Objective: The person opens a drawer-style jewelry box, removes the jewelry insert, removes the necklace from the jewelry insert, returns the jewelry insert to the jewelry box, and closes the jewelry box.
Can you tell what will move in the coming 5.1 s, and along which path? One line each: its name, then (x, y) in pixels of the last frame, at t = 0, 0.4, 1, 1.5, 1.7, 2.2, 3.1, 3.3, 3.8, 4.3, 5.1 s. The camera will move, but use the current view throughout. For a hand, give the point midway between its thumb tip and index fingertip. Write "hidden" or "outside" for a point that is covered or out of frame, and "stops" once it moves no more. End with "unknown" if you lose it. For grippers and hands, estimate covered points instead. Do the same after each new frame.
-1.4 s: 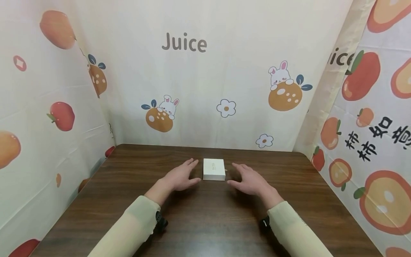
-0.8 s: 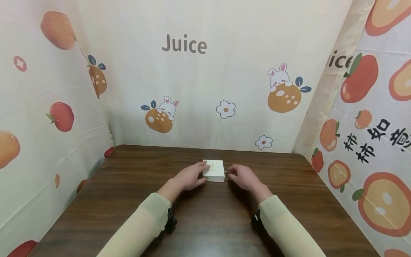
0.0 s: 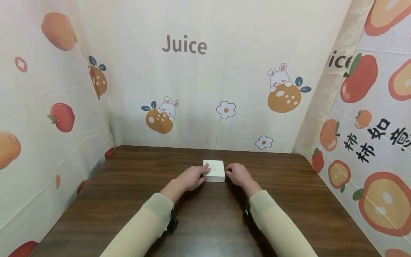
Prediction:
right hand: (226, 174) (226, 174) (226, 174) (228, 174) (228, 174) (230, 174) (231, 174) (232, 175) (233, 175) (236, 175) (238, 175)

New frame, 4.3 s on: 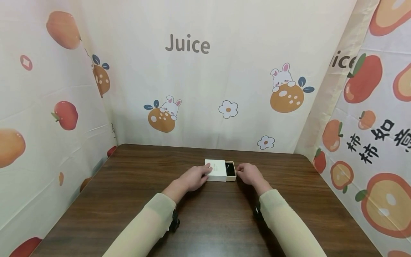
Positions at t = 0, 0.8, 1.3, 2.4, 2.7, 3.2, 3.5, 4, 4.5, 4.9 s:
right hand: (238, 174) (240, 174) (241, 175) (244, 175) (244, 175) (245, 176) (245, 176) (246, 177) (241, 170) (240, 172)

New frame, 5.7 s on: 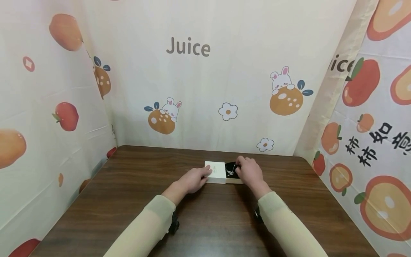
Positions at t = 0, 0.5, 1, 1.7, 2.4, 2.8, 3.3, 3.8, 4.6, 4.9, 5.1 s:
black square jewelry insert: (232, 171) (234, 169) (234, 168) (235, 155) (230, 147) (226, 146) (224, 147) (224, 147) (224, 149) stops
silver necklace: (232, 172) (230, 171) (233, 169) (233, 156) (228, 150) (225, 150) (224, 150) (223, 151) (223, 152) stops
right hand: (239, 167) (240, 169) (242, 168) (243, 156) (238, 149) (235, 148) (233, 148) (233, 149) (231, 150) stops

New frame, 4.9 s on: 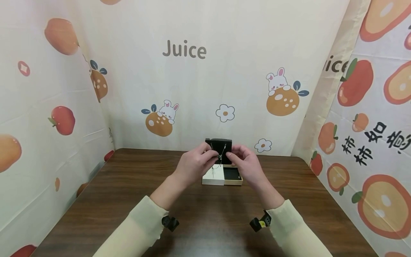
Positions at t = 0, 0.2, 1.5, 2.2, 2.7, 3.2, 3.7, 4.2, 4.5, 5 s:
black square jewelry insert: (220, 151) (219, 152) (218, 154) (219, 155) (220, 156) (218, 159) (218, 160) (219, 161) (221, 158) (222, 157)
silver necklace: (219, 155) (219, 155) (206, 134) (191, 125) (181, 121) (178, 121) (177, 120) (174, 119) (172, 122) (170, 128)
left hand: (218, 158) (217, 158) (202, 133) (187, 125) (177, 119) (173, 118) (171, 118) (168, 117) (168, 117) (167, 124)

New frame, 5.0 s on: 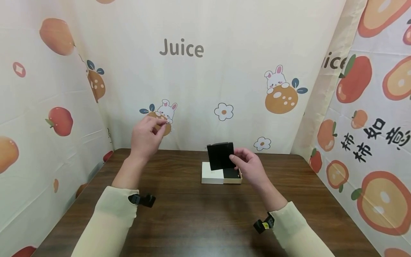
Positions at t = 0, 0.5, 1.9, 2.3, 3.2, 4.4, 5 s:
black square jewelry insert: (221, 156) (222, 156) (223, 155) (223, 155) (223, 154) (226, 153) (230, 152)
silver necklace: (168, 127) (170, 141) (165, 172) (167, 175) hidden (165, 176) (165, 176)
left hand: (165, 124) (167, 140) (164, 165) (164, 173) (175, 172) (207, 178) (207, 178)
right hand: (231, 156) (231, 157) (232, 156) (233, 155) (233, 155) (236, 154) (239, 152)

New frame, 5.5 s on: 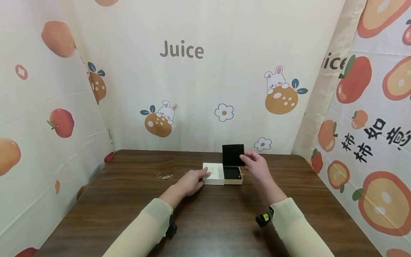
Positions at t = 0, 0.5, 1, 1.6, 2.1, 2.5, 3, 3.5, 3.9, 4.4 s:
black square jewelry insert: (233, 155) (235, 159) (235, 163) (236, 168) (233, 170) stops
right hand: (241, 155) (243, 159) (243, 163) (244, 168) (242, 170) (239, 173) (241, 174) (243, 176) stops

